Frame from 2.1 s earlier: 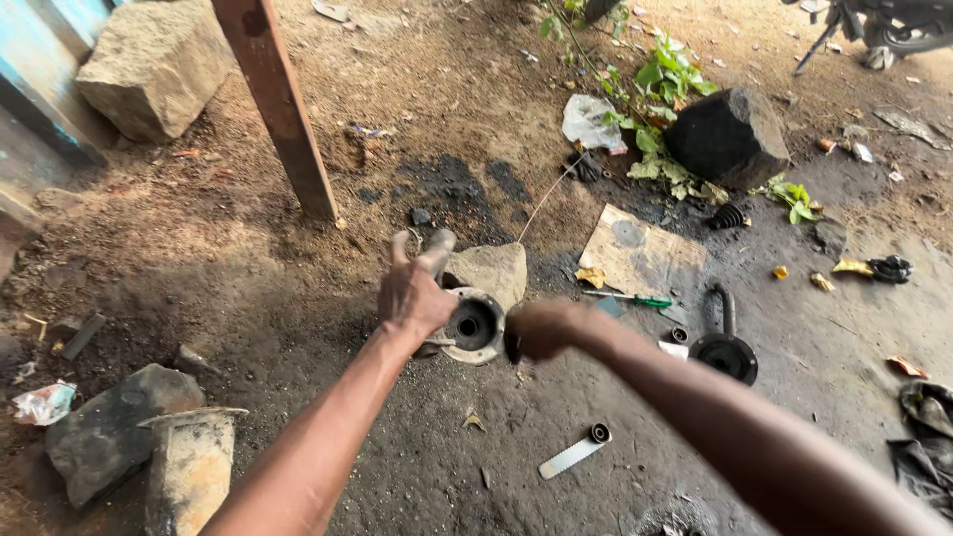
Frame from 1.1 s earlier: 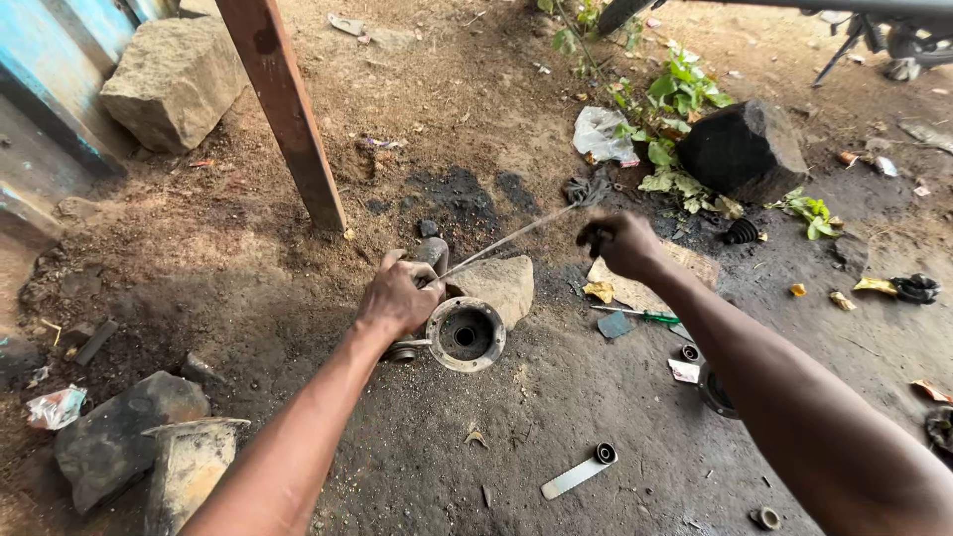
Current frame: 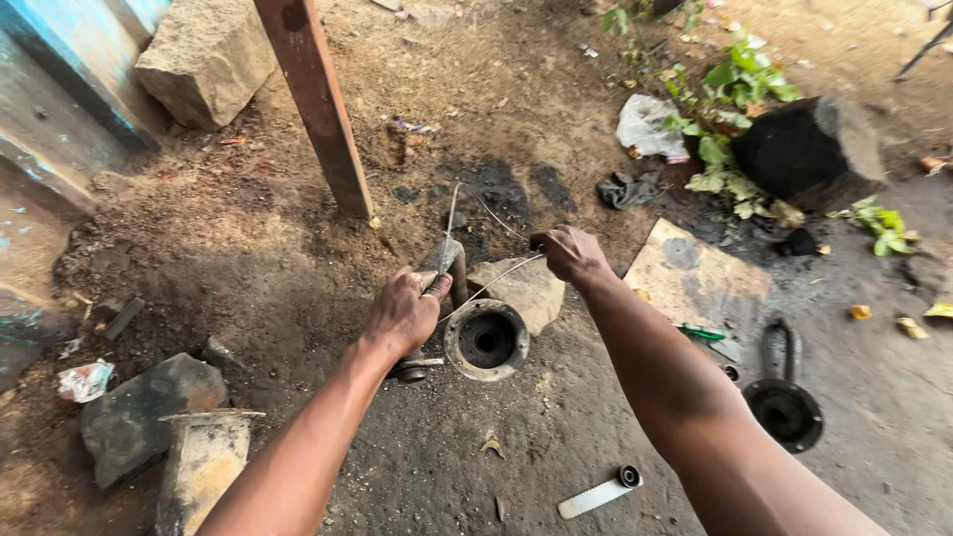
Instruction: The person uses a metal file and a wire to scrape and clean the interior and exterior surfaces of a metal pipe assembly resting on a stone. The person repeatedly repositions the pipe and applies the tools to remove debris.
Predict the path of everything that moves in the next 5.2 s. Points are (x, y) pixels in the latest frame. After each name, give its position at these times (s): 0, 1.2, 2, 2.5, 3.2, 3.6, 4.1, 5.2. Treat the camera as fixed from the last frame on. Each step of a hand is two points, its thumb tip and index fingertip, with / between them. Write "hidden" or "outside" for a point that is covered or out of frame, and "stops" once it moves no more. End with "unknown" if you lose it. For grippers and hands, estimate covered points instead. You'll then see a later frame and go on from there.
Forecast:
metal pipe assembly with round flange: (471, 328) (479, 327) (486, 337) (482, 339) (490, 337) (491, 340) (474, 334) (483, 343)
long thin metal wire: (506, 271) (508, 179) (521, 181) (533, 188) (551, 202) (560, 187) (531, 194) hidden
left hand: (444, 277)/(432, 288) (463, 283)/(456, 286) (471, 292)/(460, 294) (474, 291)/(463, 296) (475, 295)/(464, 292) (479, 295)/(464, 296) (459, 292)/(447, 297) (474, 299)/(461, 298)
right hand: (546, 245)/(537, 251) (577, 249)/(577, 258) (505, 324)/(511, 315) (497, 326)/(511, 311) (518, 331)/(518, 320) (508, 319)/(509, 310) (487, 330)/(480, 337) (502, 321)/(502, 335)

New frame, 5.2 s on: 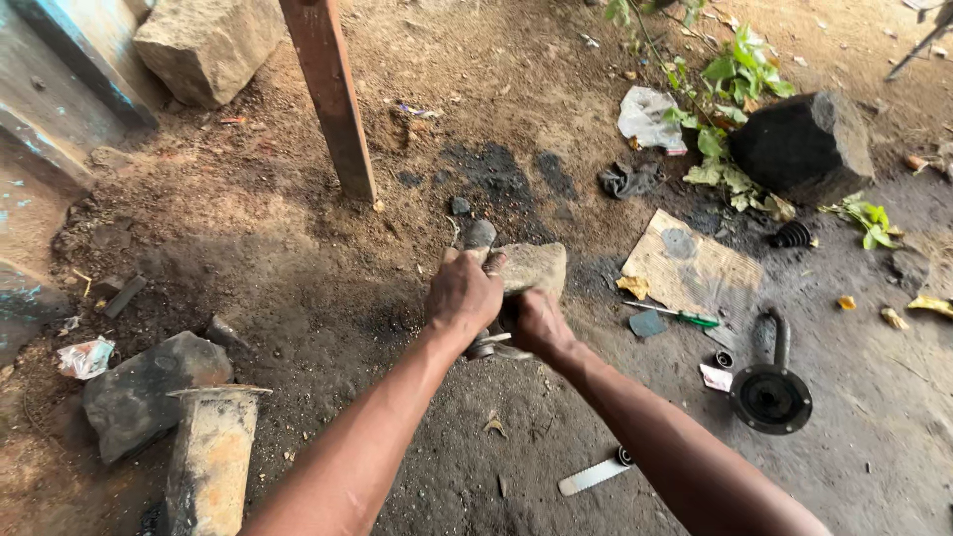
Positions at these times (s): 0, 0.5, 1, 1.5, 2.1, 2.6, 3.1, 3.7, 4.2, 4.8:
metal pipe assembly with round flange: (499, 320) (505, 316) (500, 299) (508, 293) (514, 307) (498, 297) (510, 309) (493, 304) (495, 311) (509, 314)
long thin metal wire: hidden (575, 226) (562, 189) (577, 198) (567, 216) (560, 205) (570, 231) (582, 208) (564, 209) (506, 234)
left hand: (491, 277)/(477, 276) (498, 257)/(482, 270) (478, 242)/(470, 271) (493, 241)/(473, 252) (502, 252)/(488, 253) (483, 243)/(473, 255) (499, 246)/(479, 259) (469, 276)/(456, 274) (470, 300)/(463, 272) (499, 285)/(482, 264)
right hand: (512, 302)/(512, 315) (508, 308)/(495, 309) (528, 283)/(533, 285) (511, 308)/(515, 291) (532, 290)/(533, 301) (506, 317)/(501, 293) (525, 299)/(517, 293) (541, 303)/(540, 300) (525, 310)/(519, 313) (509, 330)/(515, 317)

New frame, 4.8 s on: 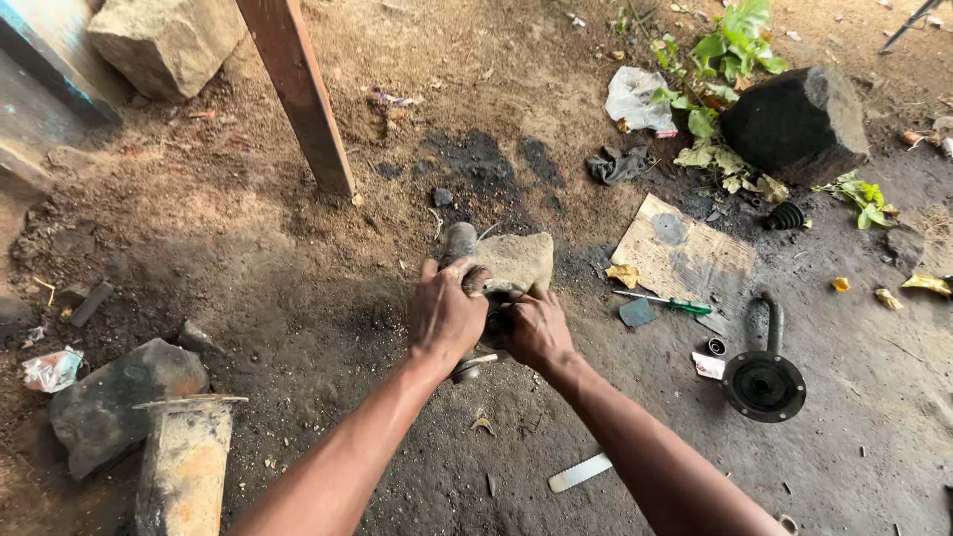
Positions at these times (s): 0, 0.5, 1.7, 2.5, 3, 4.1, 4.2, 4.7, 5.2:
metal pipe assembly with round flange: (491, 314) (471, 289) (497, 315) (480, 297) (478, 289) (484, 298) stops
long thin metal wire: (488, 231) (486, 488) (560, 450) (609, 389) (637, 355) (632, 370) (649, 371) (751, 377) (720, 402)
left hand: (480, 285)/(463, 262) (448, 265)/(426, 231) (475, 284)/(443, 235) (455, 271)/(427, 241) (454, 267)/(422, 238) (465, 267)/(425, 235) (457, 275)/(423, 238) (460, 278)/(433, 244) (469, 264)/(442, 241)
right hand: (494, 330)/(499, 315) (493, 313)/(494, 317) (494, 295)/(493, 319) (545, 301)/(544, 311) (514, 310)/(508, 307) (522, 310)/(517, 309) (527, 311)/(511, 310) (575, 314)/(547, 308) (539, 306)/(523, 296)

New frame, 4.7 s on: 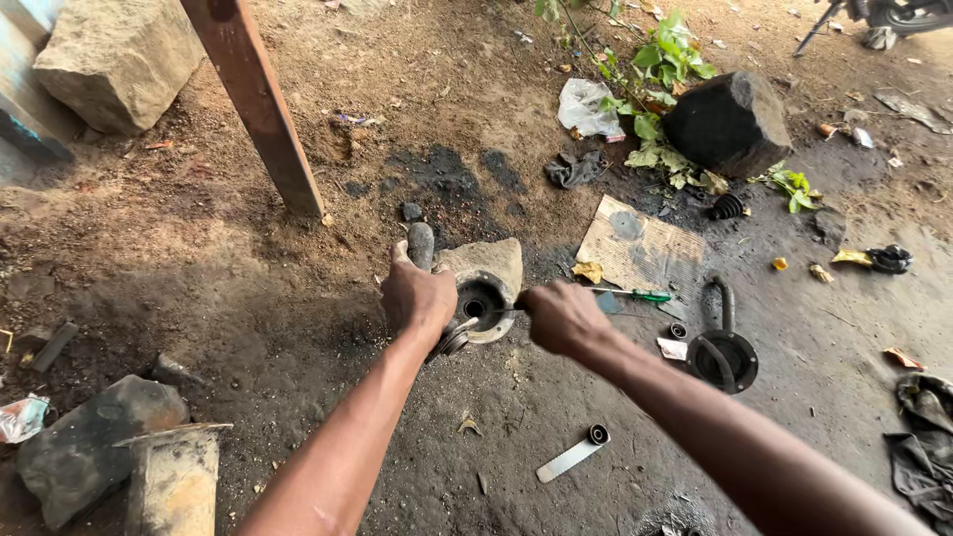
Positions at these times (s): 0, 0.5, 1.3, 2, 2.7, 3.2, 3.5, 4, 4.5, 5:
long thin metal wire: (712, 351) (687, 378) (596, 330) (598, 305) (562, 318) (581, 311) hidden hidden hidden (513, 293)
left hand: (437, 282)/(408, 252) (444, 268)/(417, 248) (432, 272)/(405, 256) (419, 276)/(391, 257) (436, 269)/(404, 250) (434, 267)/(406, 249) (433, 266)/(403, 246) (434, 265)/(406, 245) (415, 274)/(395, 253) (419, 273)/(396, 263)
right hand: (549, 309)/(522, 305) (514, 304)/(499, 296) (500, 317)/(495, 318) (490, 285)/(492, 288) (484, 301)/(480, 296) (481, 303)/(471, 293) (479, 305)/(476, 289) (476, 298)/(476, 291) (534, 313)/(498, 300) (551, 279)/(545, 281)

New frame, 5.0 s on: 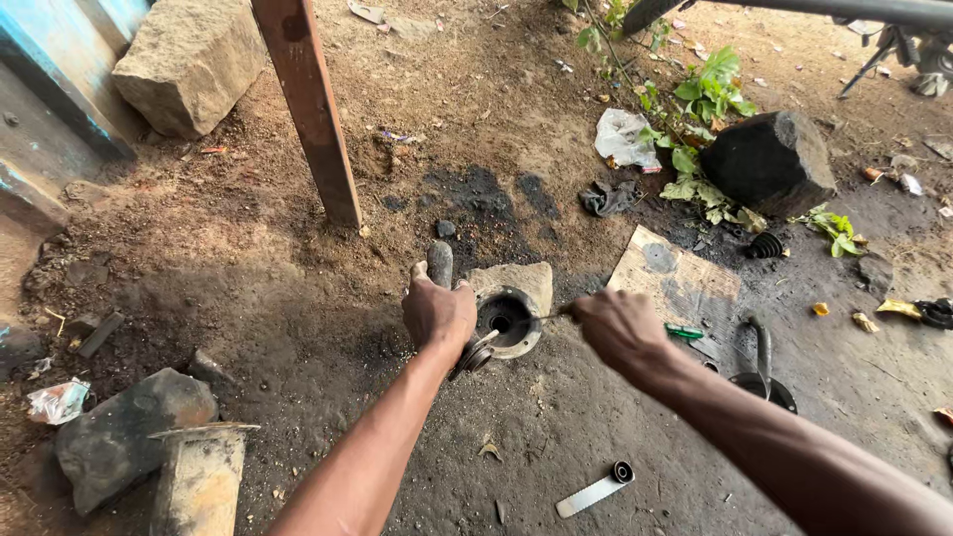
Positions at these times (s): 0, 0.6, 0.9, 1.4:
long thin metal wire: (548, 317) (539, 313) (610, 361) (597, 363)
right hand: (588, 306)/(581, 307) (582, 317)/(553, 308) (511, 332)/(507, 328) (508, 324)/(513, 319)

